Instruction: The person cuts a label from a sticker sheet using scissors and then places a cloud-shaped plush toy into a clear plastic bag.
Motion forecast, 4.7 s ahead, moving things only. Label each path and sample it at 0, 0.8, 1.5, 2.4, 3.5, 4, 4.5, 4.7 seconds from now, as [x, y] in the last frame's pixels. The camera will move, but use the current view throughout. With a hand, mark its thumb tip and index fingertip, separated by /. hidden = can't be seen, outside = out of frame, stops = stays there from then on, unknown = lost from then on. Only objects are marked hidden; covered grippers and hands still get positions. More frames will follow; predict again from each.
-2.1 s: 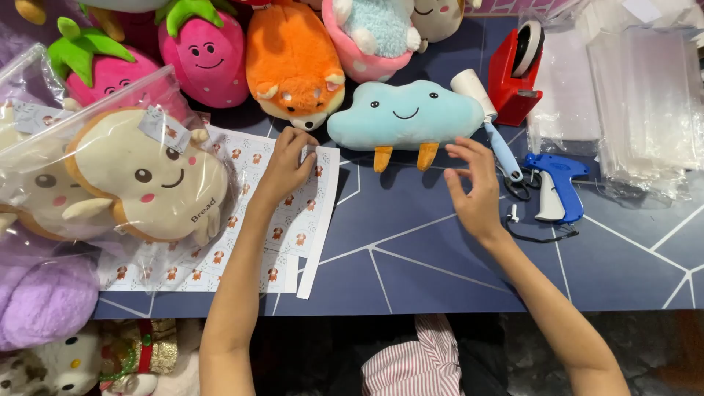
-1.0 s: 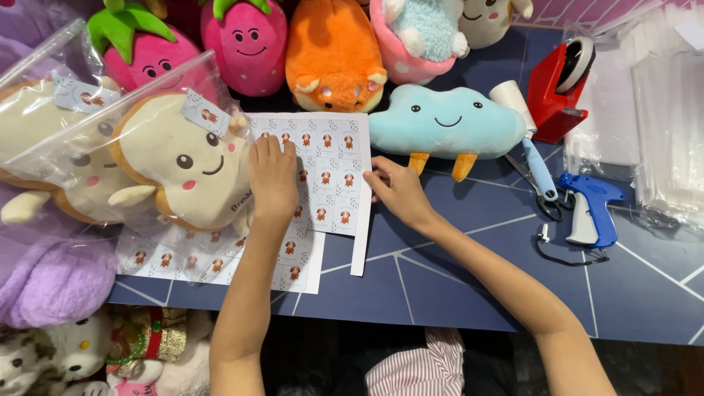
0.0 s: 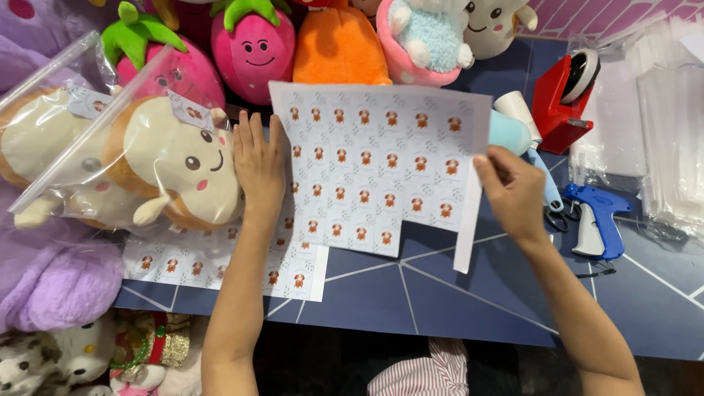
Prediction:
dog-print sticker sheet with cut corner: [376, 167] [431, 129] [483, 67] [411, 73] [442, 95] [425, 68] [361, 84] [364, 88]
black-handled scissors: [558, 215] [558, 215] [558, 215] [549, 196] [554, 208] [617, 195] [445, 241] [424, 240]
left hand: [268, 136]/[272, 119] [323, 127]/[316, 120] [445, 164]/[449, 173] [413, 161]/[417, 165] [425, 179]/[423, 184] [420, 171]/[428, 181] [389, 170]/[396, 185] [391, 179]/[397, 194]
right hand: [476, 157]/[470, 157] [537, 150]/[545, 127] [613, 95]/[643, 64] [559, 208]/[555, 204] [566, 215]/[574, 217] [610, 220]/[599, 213] [435, 278]/[435, 257] [413, 273]/[414, 251]

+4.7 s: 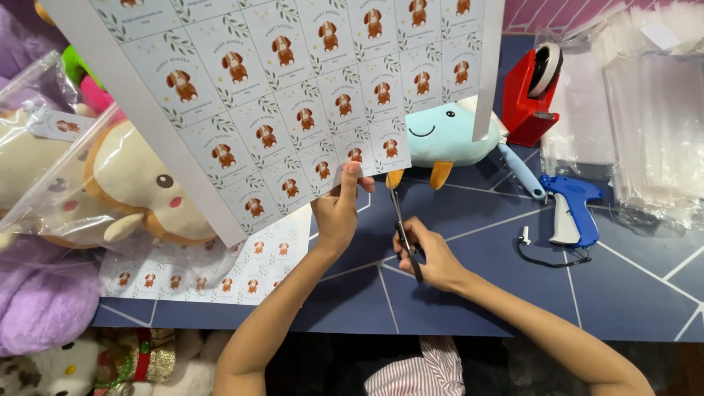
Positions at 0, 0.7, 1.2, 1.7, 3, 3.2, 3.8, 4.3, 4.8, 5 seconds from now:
dog-print sticker sheet with cut corner: [308, 77] [347, 82] [345, 79] [349, 79] [345, 78] stops
black-handled scissors: [404, 229] [409, 201] stops
left hand: [354, 172]/[364, 187] [386, 180]/[394, 185] [390, 182]/[389, 178] [395, 180]/[385, 172] [394, 182]/[381, 170] stops
right hand: [392, 267]/[396, 241] [404, 240]/[396, 216] [401, 234]/[396, 213] stops

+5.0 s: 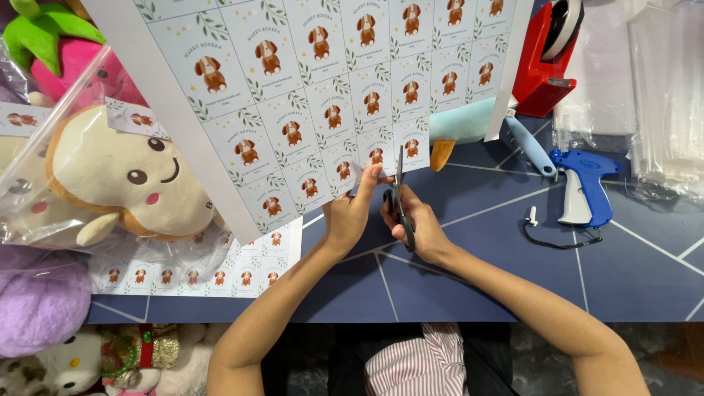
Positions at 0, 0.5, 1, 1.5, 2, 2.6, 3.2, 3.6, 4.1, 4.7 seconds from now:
dog-print sticker sheet with cut corner: [338, 70] [336, 72] [337, 72] [337, 72] [339, 74] [341, 75] [335, 76] [348, 83] stops
left hand: [386, 176]/[372, 164] [381, 170]/[371, 157] [383, 172]/[370, 160] [382, 173]/[372, 161] [384, 178]/[373, 167] [381, 181]/[380, 180] [385, 181]/[388, 183] [397, 189]/[386, 181] [394, 186]/[392, 188] [394, 184]/[393, 186]
right hand: [389, 230]/[385, 211] [387, 228]/[387, 214] [385, 226]/[389, 216] [383, 223]/[389, 217] [385, 222]/[391, 220] [383, 222]/[392, 223] [386, 226]/[392, 226] [388, 224]/[393, 223] stops

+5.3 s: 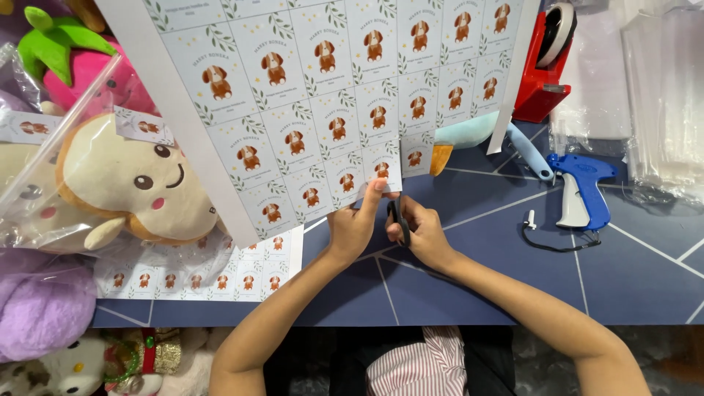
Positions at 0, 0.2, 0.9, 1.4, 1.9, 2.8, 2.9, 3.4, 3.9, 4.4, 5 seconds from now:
dog-print sticker sheet with cut corner: [343, 84] [258, 81] [284, 85] [395, 95] [406, 88] [408, 106] [405, 108] [407, 95] stops
black-handled scissors: [398, 201] [385, 217] [523, 153] [486, 168] [450, 172] [436, 219] [428, 212] [404, 193] stops
left hand: [388, 187]/[386, 188] [334, 163]/[340, 162] [337, 181]/[339, 226] [361, 151]/[371, 151] [366, 159]/[348, 163] [366, 161]/[360, 141] [369, 162]/[363, 141] [372, 167]/[366, 146] stops
right hand: [382, 225]/[389, 227] [375, 241]/[388, 235] [534, 197]/[500, 195] [488, 188]/[501, 209] [444, 186]/[454, 208] [453, 239]/[450, 246] [439, 234]/[437, 244] [412, 223]/[398, 225] [406, 220]/[392, 219] stops

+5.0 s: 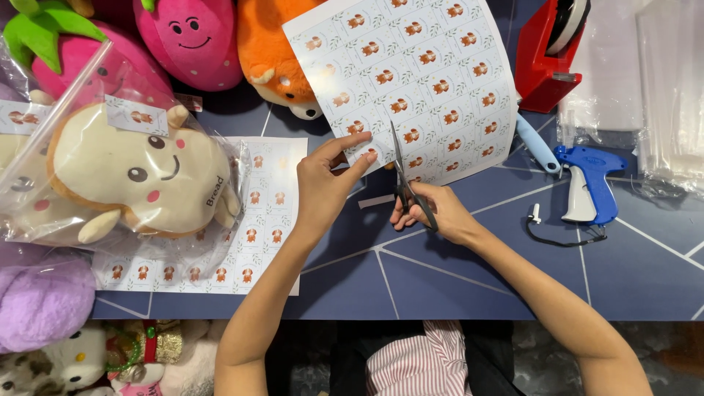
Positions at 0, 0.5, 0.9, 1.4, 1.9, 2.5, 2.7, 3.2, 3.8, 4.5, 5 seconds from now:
dog-print sticker sheet with cut corner: [410, 81] [411, 79] [411, 79] [416, 79] [427, 63] [423, 66] stops
black-handled scissors: [404, 180] [405, 180] [404, 181] [406, 182] [414, 189] stops
left hand: [373, 156]/[367, 134] [373, 155]/[366, 131] [373, 155]/[365, 132] [375, 157]/[368, 133] [378, 166]/[372, 138] stops
right hand: [405, 209]/[395, 210] [409, 211]/[395, 208] [408, 212]/[396, 209] [409, 218]/[396, 209] [415, 239]/[401, 209] [421, 239]/[401, 211] [420, 240]/[402, 212] [417, 236]/[407, 218] [414, 230]/[414, 224] [411, 226]/[415, 225] [407, 226]/[419, 226]

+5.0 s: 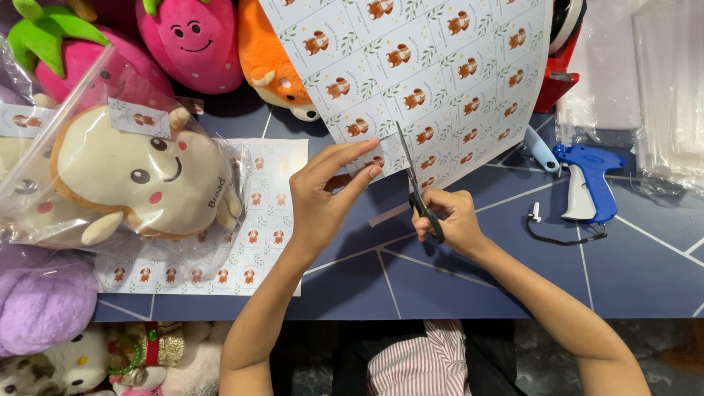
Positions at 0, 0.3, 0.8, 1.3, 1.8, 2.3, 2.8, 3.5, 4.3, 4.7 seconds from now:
dog-print sticker sheet with cut corner: [420, 66] [420, 64] [418, 65] [413, 66] [410, 69] [411, 69] [426, 103] stops
black-handled scissors: [415, 185] [414, 184] [413, 183] [413, 182] [413, 182] [413, 182] [413, 186] [556, 188] [543, 204] [543, 204]
small dog-print label: hidden hidden hidden hidden hidden [378, 150] [367, 137] [369, 137] [405, 167] [429, 183]
left hand: [380, 168]/[375, 138] [381, 167]/[374, 138] [379, 166]/[374, 137] [379, 161]/[374, 134] [377, 158]/[370, 132] [376, 157]/[369, 131] [360, 142]/[354, 123] [356, 143]/[361, 122] [397, 171]/[392, 148] [422, 194]/[414, 169]
right hand: [409, 225]/[420, 226] [407, 222]/[420, 226] [407, 219]/[421, 224] [407, 215]/[422, 222] [407, 209]/[421, 217] [407, 205]/[422, 216] [410, 196]/[418, 213] [558, 210]/[552, 218] [509, 201]/[515, 190] [438, 178]/[436, 171]

